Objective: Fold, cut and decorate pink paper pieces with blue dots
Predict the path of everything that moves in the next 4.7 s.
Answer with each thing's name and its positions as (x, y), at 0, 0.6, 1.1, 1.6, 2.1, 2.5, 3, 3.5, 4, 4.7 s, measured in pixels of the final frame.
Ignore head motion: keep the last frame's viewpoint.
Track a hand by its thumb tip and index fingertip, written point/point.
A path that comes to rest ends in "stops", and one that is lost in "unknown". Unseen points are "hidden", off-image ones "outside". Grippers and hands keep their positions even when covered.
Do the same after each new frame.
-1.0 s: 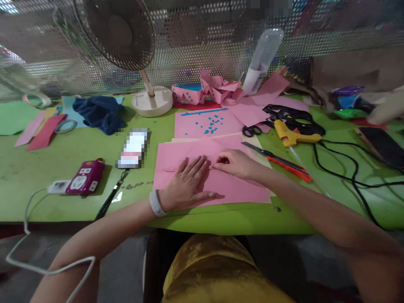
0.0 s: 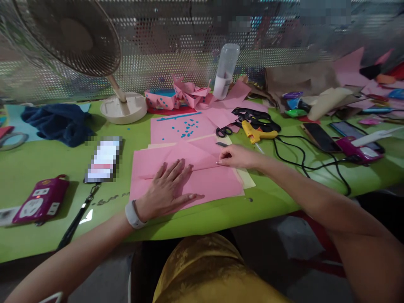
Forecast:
left hand: (194, 197)/(194, 168) (194, 199)/(193, 167) (194, 198)/(193, 168) (194, 197)/(193, 167) (194, 198)/(192, 167) (180, 199)/(177, 167) (152, 203)/(148, 171) (180, 173)/(170, 179) (184, 174)/(170, 179) (194, 173)/(175, 181)
right hand: (218, 164)/(221, 166) (205, 168)/(201, 157) (188, 194)/(190, 165) (191, 193)/(192, 165) (194, 193)/(191, 166) (210, 187)/(208, 160) (218, 184)/(217, 159) (182, 174)/(193, 176) (201, 174)/(213, 172) (190, 175)/(206, 173)

